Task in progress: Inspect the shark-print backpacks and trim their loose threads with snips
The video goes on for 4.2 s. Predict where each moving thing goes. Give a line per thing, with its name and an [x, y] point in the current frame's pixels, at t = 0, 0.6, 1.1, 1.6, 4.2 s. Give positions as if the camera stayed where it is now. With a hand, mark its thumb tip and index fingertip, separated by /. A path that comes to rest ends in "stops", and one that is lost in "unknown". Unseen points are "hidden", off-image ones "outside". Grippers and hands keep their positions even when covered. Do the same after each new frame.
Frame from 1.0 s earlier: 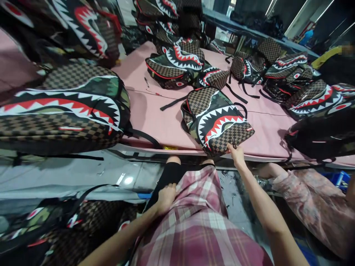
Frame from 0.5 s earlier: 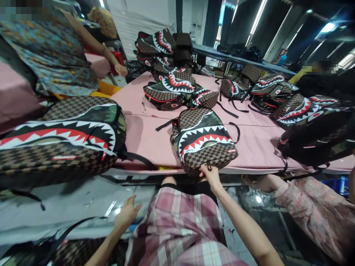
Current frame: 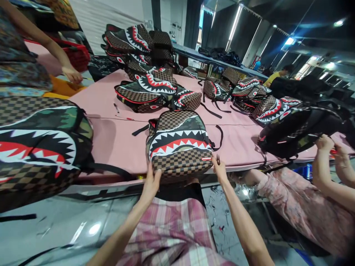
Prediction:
checkered camo shark-print backpack: [179, 145] [176, 150] [171, 171] [170, 183] [173, 189]
small black thread snips: [218, 160] [213, 172] [214, 207] [201, 193] hidden
left hand: [156, 170]/[149, 162] [149, 177]/[142, 168] [137, 217]/[131, 200] [164, 207]/[166, 198] [159, 137]/[159, 137]
right hand: [213, 158]/[211, 157] [208, 171]/[207, 165] [205, 205]/[204, 195] [201, 194]/[197, 190] [207, 141]/[206, 145]

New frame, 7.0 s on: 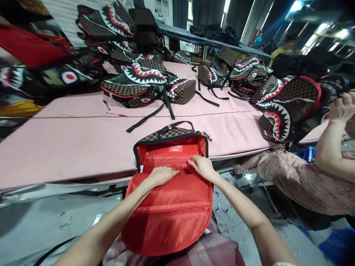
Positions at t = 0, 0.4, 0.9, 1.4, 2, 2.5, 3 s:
checkered camo shark-print backpack: [170, 188] [166, 195] [171, 194] [167, 194] [173, 194] [172, 185] [174, 181]
right hand: [191, 166]/[191, 165] [193, 158]/[194, 160] [182, 168]/[185, 164] [132, 174]/[133, 175] [180, 173]/[181, 174] [182, 129]/[181, 132] [214, 128]/[212, 127]

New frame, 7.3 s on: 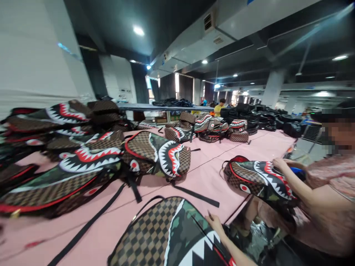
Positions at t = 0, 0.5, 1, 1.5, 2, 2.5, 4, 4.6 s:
checkered camo shark-print backpack: [169, 240] outside outside outside hidden hidden outside outside
small black thread snips: [210, 216] [210, 213] [209, 213] [213, 233] hidden hidden hidden hidden
right hand: [204, 214]/[206, 222] [205, 214]/[205, 216] [204, 215]/[205, 218] [201, 241]/[197, 246] unknown

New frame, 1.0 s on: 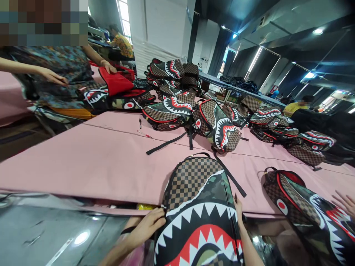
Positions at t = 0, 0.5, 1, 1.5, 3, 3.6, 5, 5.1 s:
checkered camo shark-print backpack: [201, 216] [161, 230] outside outside [192, 257] [193, 255] outside [165, 263]
small black thread snips: [236, 199] [253, 217] outside outside outside outside hidden hidden
left hand: [165, 218]/[163, 227] [198, 260]/[177, 264] outside outside/[188, 246] outside outside unknown
right hand: [231, 196]/[229, 199] [241, 213]/[233, 212] outside outside outside outside outside outside

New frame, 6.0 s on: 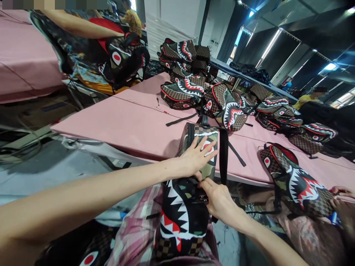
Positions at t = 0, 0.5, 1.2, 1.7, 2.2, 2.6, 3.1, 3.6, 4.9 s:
checkered camo shark-print backpack: [191, 188] [191, 187] [197, 177] [197, 175] [198, 171] stops
small black thread snips: [203, 198] [203, 203] [198, 236] [209, 223] [203, 204] [198, 203] [196, 202] [197, 203] [211, 195]
left hand: [200, 178]/[219, 152] [200, 170]/[216, 153] [195, 202]/[197, 204] [196, 208]/[187, 205] [199, 200]/[191, 207] [196, 203]/[188, 209] stops
right hand: [213, 200]/[199, 189] [200, 204]/[197, 205] [201, 215]/[193, 212] [209, 207]/[203, 207] [206, 206]/[207, 193] [203, 201]/[203, 200] [202, 200]/[201, 201] [203, 201]/[202, 201] [206, 190]/[204, 187]

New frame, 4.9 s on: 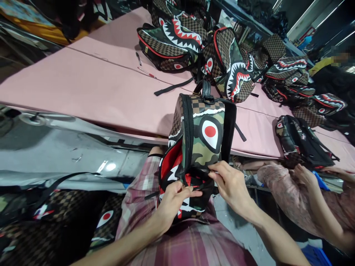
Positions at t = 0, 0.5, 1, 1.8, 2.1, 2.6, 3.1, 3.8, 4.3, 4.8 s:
checkered camo shark-print backpack: [196, 154] [195, 154] [195, 156] [178, 154] [180, 155] [180, 150] [183, 152] [186, 154] [274, 101] [233, 96]
small black thread snips: [214, 181] [188, 184] [251, 168] [195, 161] [195, 161] [180, 159] [182, 159] [234, 171] [315, 115] [308, 91]
left hand: [196, 186]/[190, 192] [194, 187]/[191, 195] [199, 170]/[198, 168] [177, 163]/[180, 157] [178, 158]/[181, 159] [172, 157]/[176, 161] [177, 155]/[178, 158] [171, 118]/[161, 110] unknown
right hand: [208, 176]/[205, 171] [193, 184]/[189, 184] [240, 163]/[237, 164] [193, 160]/[189, 155] [195, 164]/[194, 157] [182, 161]/[180, 159] [188, 160]/[183, 159] [231, 167]/[224, 164] [320, 96]/[310, 80] [305, 77]/[288, 75]

